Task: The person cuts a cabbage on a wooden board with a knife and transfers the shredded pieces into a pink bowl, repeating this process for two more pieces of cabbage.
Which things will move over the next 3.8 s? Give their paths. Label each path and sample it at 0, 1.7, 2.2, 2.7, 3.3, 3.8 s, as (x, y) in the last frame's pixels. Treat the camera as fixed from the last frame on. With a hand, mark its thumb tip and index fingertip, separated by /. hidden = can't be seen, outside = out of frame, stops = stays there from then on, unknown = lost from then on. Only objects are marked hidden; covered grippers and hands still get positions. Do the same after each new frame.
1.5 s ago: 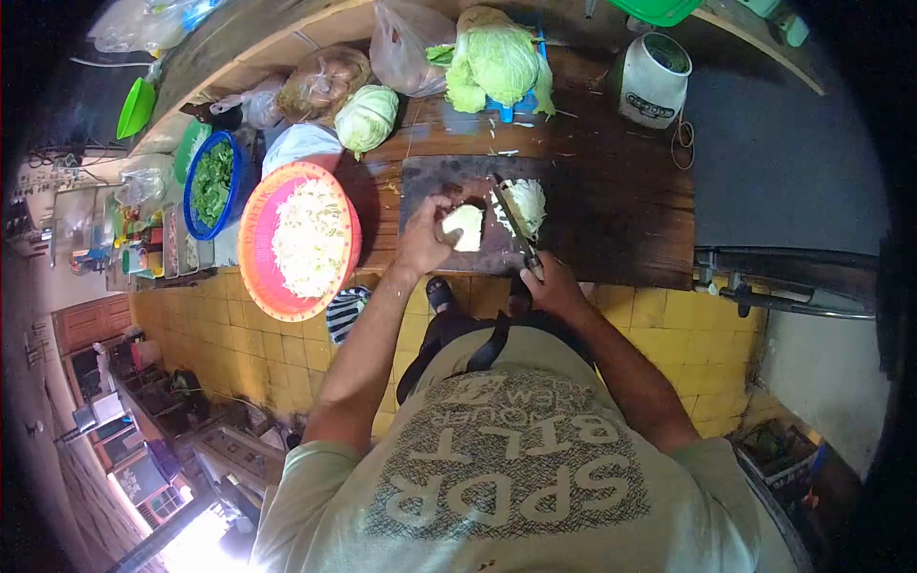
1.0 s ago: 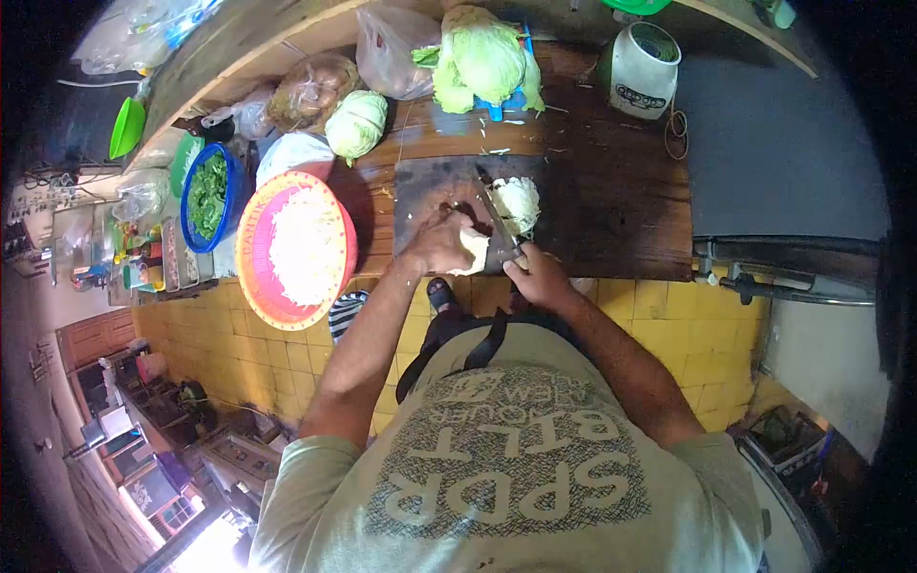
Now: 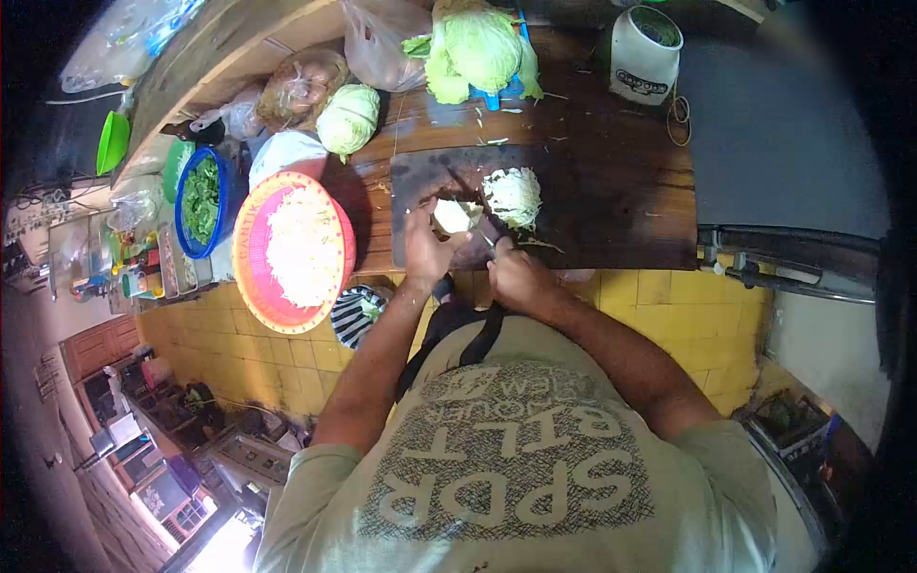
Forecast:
kitchen knife: (480, 229) (480, 263) (486, 248) (506, 219) (486, 213) (487, 219)
cabbage wedge: (454, 216) (416, 209) (416, 209) (440, 204) (460, 225) (470, 232)
left hand: (466, 238)/(433, 202) (346, 355)/(341, 346) (403, 277)/(379, 249) (440, 224)/(422, 176) (454, 241)/(456, 204) (463, 238)/(467, 210)
right hand: (488, 266)/(502, 256) (470, 293)/(479, 282) (482, 267)/(498, 250) (515, 255)/(526, 245) (501, 254)/(513, 242) (493, 262)/(507, 252)

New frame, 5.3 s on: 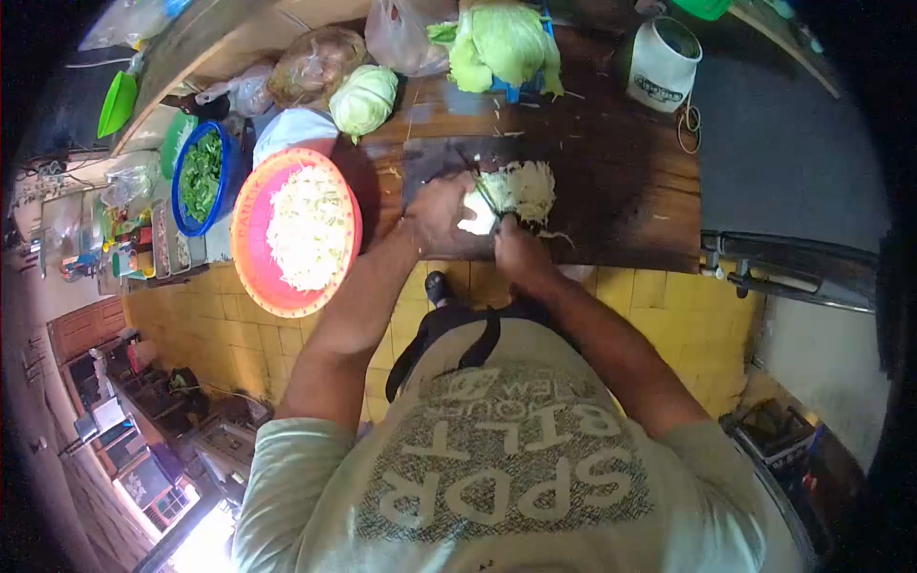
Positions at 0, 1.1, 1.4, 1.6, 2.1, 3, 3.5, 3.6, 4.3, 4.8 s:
kitchen knife: (489, 201) (488, 206) (486, 197) (486, 197) (485, 197) (484, 204) (481, 205) (481, 206) (480, 213) (472, 213)
left hand: (474, 222)/(469, 196) (464, 212)/(464, 193) (466, 210)/(465, 190) (468, 211)/(466, 190) (469, 211)/(466, 190) (460, 213)/(463, 193) (462, 213)/(462, 198) (461, 204)/(459, 191) (461, 214)/(457, 199) (458, 224)/(455, 217)

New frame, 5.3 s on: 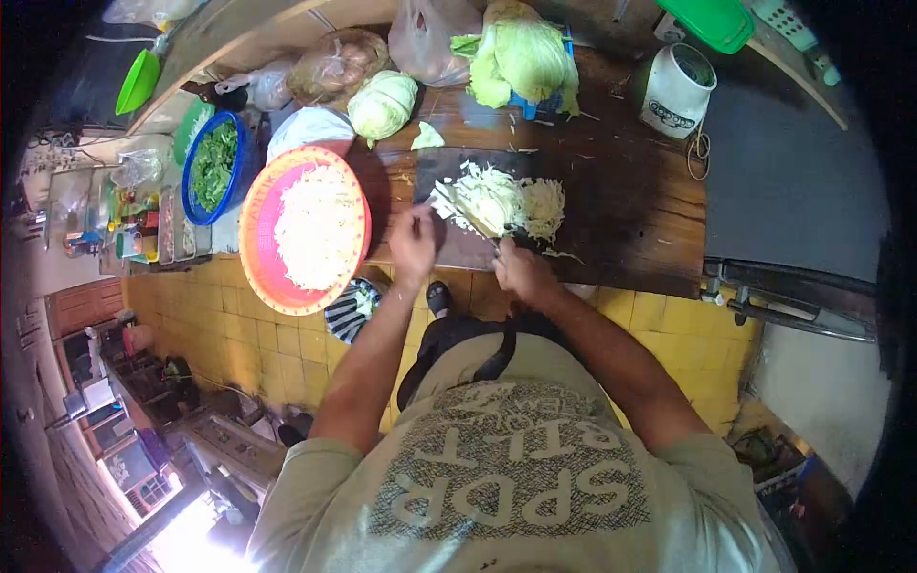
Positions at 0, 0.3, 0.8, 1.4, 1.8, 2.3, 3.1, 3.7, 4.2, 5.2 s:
kitchen knife: (473, 219) (575, 233) (578, 209) (513, 220) (536, 242) (466, 237) hidden hidden hidden hidden
pink bowl with orange rim: (304, 231) (304, 231) (304, 231) (304, 231) (304, 231) (304, 231) (304, 231) (301, 230) (372, 351) (475, 296)
pile of shredded cabbage: (502, 202) (502, 202) (502, 202) (502, 202) (502, 202) (502, 202) (502, 202) (502, 202) (502, 202) (515, 224)
small cabbage leaf scrap: (427, 138) (429, 132) (443, 153) (432, 198) hidden hidden hidden hidden hidden hidden
left hand: (426, 218)/(424, 207) (433, 137)/(420, 125) (439, 160)/(438, 158) (442, 190)/(431, 186) (438, 169)/(439, 165) (329, 374)/(330, 369) (333, 315)/(343, 311) (311, 288)/(321, 280) (375, 405)/(373, 399) (449, 334)/(458, 322)
right hand: (498, 265)/(508, 252) (566, 272)/(579, 256) (595, 259)/(605, 245) (538, 267)/(547, 248) (555, 287)/(564, 268) (482, 262)/(491, 252) (466, 286)/(480, 277) (589, 196)/(593, 179) (528, 159)/(517, 142) (598, 211)/(594, 191)

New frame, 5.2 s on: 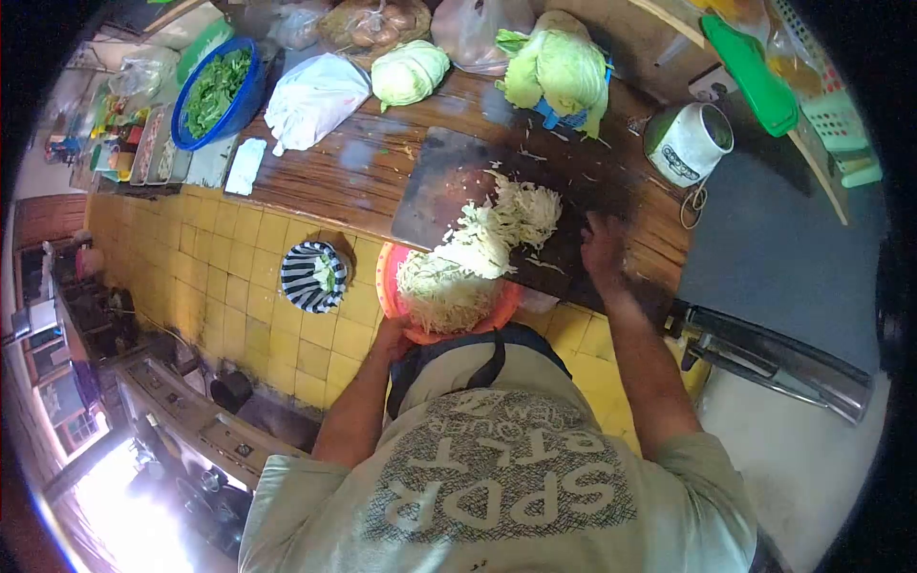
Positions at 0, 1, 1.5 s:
pile of shredded cabbage: (502, 225) (448, 281) (448, 281)
right hand: (589, 232)/(590, 213) (521, 282)/(521, 263) (529, 276)/(526, 261)

